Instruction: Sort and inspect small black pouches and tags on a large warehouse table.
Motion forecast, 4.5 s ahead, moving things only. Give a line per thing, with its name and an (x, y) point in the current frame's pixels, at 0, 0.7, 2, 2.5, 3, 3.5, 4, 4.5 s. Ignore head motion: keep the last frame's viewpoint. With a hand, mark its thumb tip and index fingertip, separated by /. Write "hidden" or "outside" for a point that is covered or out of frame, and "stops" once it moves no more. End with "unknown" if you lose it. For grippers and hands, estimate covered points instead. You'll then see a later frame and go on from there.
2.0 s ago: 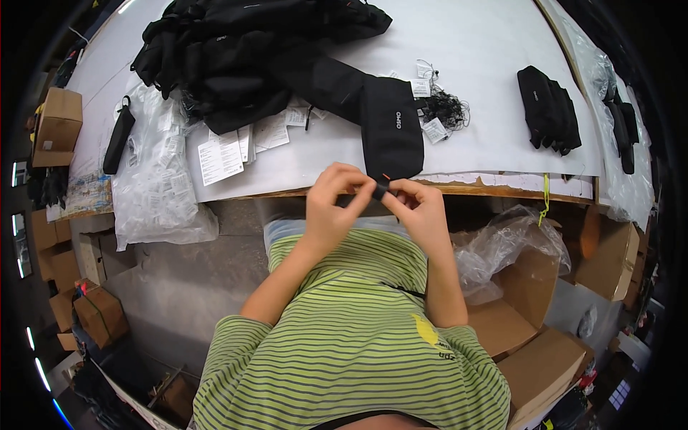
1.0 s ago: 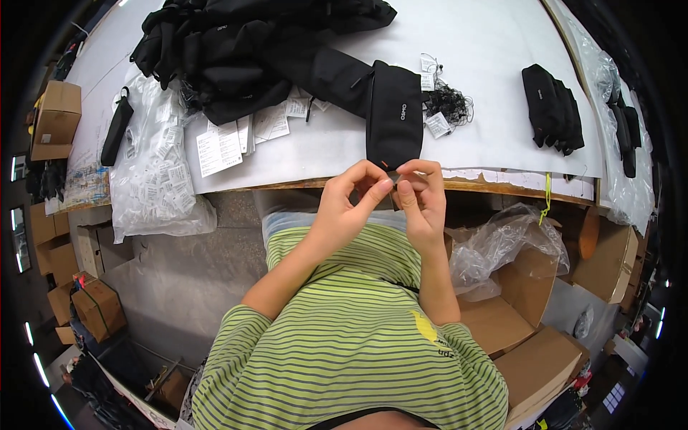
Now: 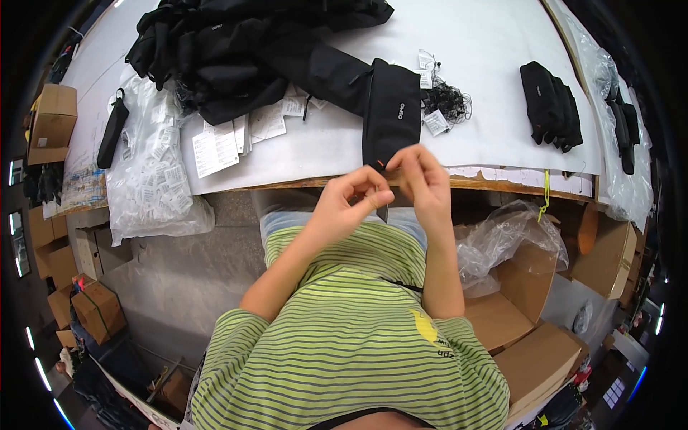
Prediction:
black zippered pouch: (391, 114) (396, 174) (337, 236) (348, 244) (346, 245) (355, 207) (344, 239) (362, 190)
black and white hang tag: (383, 212) hidden (462, 177) (421, 159) (424, 157) hidden hidden hidden
white silica gel packet: hidden hidden hidden hidden hidden (297, 108) (322, 144) (352, 189)
left hand: (391, 200)/(385, 196) (375, 184)/(388, 168) (327, 243)/(318, 239) (345, 252)/(331, 246) (345, 253)/(331, 244) (352, 227)/(352, 212) (293, 112)/(298, 100) (345, 171)/(337, 149)
right hand: (396, 162)/(395, 157) (429, 186)/(426, 169) (458, 181)/(449, 175) (426, 159)/(412, 165) (437, 154)/(424, 161) (372, 207)/(390, 208) (370, 253)/(377, 241) (379, 219)/(384, 207)

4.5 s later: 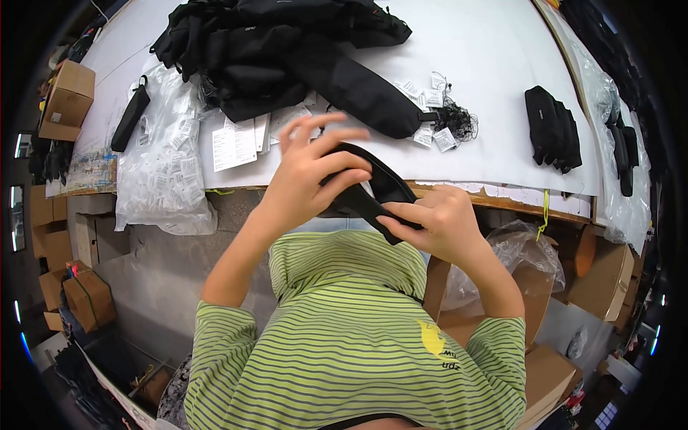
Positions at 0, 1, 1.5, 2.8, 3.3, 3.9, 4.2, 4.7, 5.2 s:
black zippered pouch: (373, 191) (367, 197) (330, 143) (555, 98) (535, 110) (528, 108) stops
black and white hang tag: hidden hidden hidden hidden (228, 142) (224, 148) (225, 146) (206, 140) (345, 171)
thin black tag string: hidden hidden hidden hidden hidden (472, 130) (496, 111) (497, 162) (477, 135)
left hand: (358, 173)/(352, 153) (380, 195)/(377, 176) (322, 129)/(335, 124) (255, 142)/(247, 124) (244, 143)/(234, 130) (223, 144)/(216, 140) (234, 144)/(219, 136) (196, 134)/(191, 126) (334, 149)/(346, 148)
right hand: (387, 221)/(392, 211) (417, 148)/(421, 140) (385, 211)/(389, 190) (561, 132)/(568, 120) (533, 126)/(548, 121) (479, 127)/(484, 131) (509, 106)/(513, 111) (507, 159)/(514, 155) (476, 152)/(478, 157)

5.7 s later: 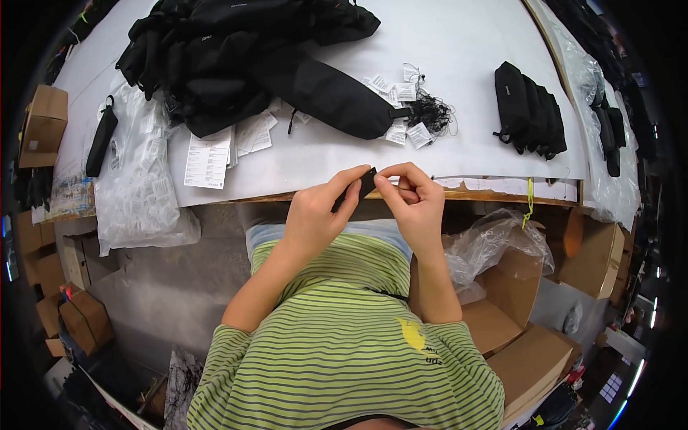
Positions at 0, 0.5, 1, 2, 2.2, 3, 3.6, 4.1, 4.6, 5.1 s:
black zippered pouch: (339, 100) (339, 100) (339, 100) (314, 156) (313, 157) (314, 157) (314, 157) (340, 180) (359, 181) (345, 184)
black and white hang tag: (360, 186) (359, 206) (385, 237) (331, 234) (328, 236) (331, 198) (350, 176) (385, 167) (424, 213) (405, 224)
thin black tag string: (385, 178) (375, 183) (384, 195) hidden hidden (353, 203) (342, 187) (376, 186) hidden hidden
left hand: (358, 186)/(363, 167) (354, 203)/(363, 182) (378, 193)/(376, 194) (313, 212)/(310, 204) (316, 210)/(314, 204) (343, 213)/(340, 210) (343, 209)/(335, 205) (336, 152)/(362, 141) (344, 160)/(372, 149) (327, 195)/(333, 178)
right hand: (379, 180)/(383, 179) (377, 187)/(374, 188) (395, 198)/(389, 206) (329, 217)/(328, 206) (332, 217)/(331, 207) (365, 198)/(365, 200) (355, 197)/(353, 199) (408, 180)/(402, 184) (413, 206)/(411, 188) (393, 222)/(396, 204)

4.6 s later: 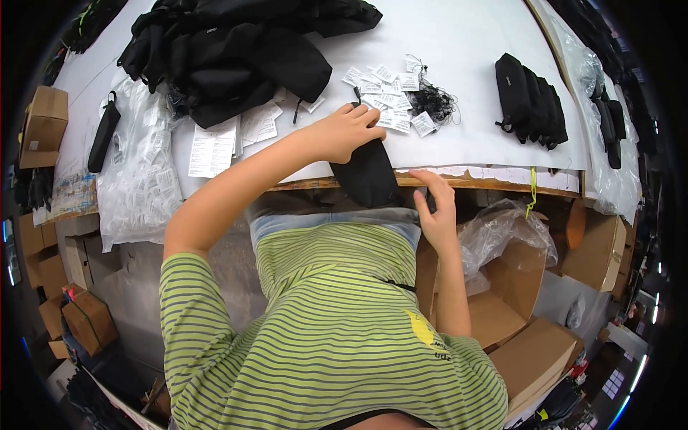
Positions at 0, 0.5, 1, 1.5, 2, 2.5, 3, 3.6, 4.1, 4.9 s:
black zippered pouch: (365, 170) (351, 172) (349, 169) (354, 160) (357, 226) (358, 225) (369, 235) (386, 197) (392, 165) (372, 191)
black and white hang tag: (431, 201) (412, 212) (420, 204) (406, 211) (453, 169) (449, 167) hidden hidden hidden hidden
left hand: (350, 149)/(378, 138) (334, 182)/(341, 165) (335, 180)/(337, 166) (339, 166)/(342, 159) (346, 246)/(337, 233) (345, 245)/(338, 230) (365, 240)/(364, 226) (367, 91)/(369, 83) (381, 147)/(376, 126) (374, 170)/(375, 161)
right hand: (419, 194)/(418, 176) (400, 210)/(403, 192) (420, 217)/(426, 193) (401, 213)/(404, 199) (456, 170)/(446, 169) (452, 166)/(446, 174) (378, 247)/(387, 236) (409, 231)/(415, 220) (408, 198)/(410, 185) (422, 147)/(430, 124)

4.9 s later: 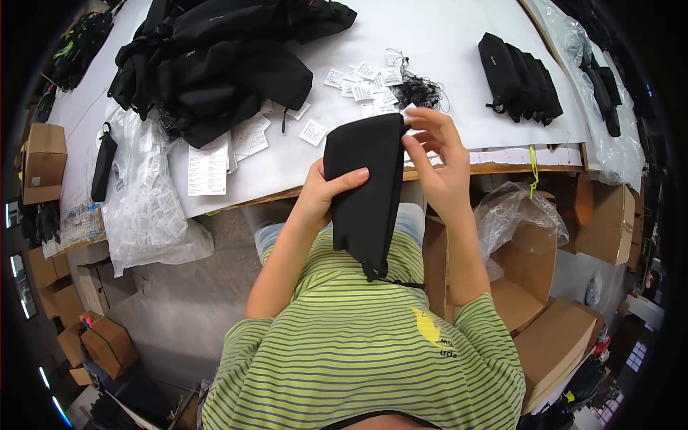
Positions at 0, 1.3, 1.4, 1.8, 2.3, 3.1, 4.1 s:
black zippered pouch: (365, 190) (349, 185) (355, 188) (470, 64) (482, 59) (483, 65) (483, 65)
black and white hang tag: hidden hidden hidden hidden (200, 171) (209, 165) (217, 161)
thin black tag string: hidden hidden hidden hidden hidden (463, 120) (431, 105)
left hand: (364, 169)/(365, 160) (309, 172)/(316, 156) (312, 172)/(320, 162) (263, 153)/(262, 137) (247, 157)/(225, 139) (226, 164)/(211, 154) (221, 161)/(211, 153)
right hand: (408, 140)/(413, 115) (416, 184)/(411, 162) (418, 189)/(411, 170) (499, 97)/(505, 88) (481, 88)/(486, 80) (474, 120)/(480, 119) (419, 114)/(422, 115)

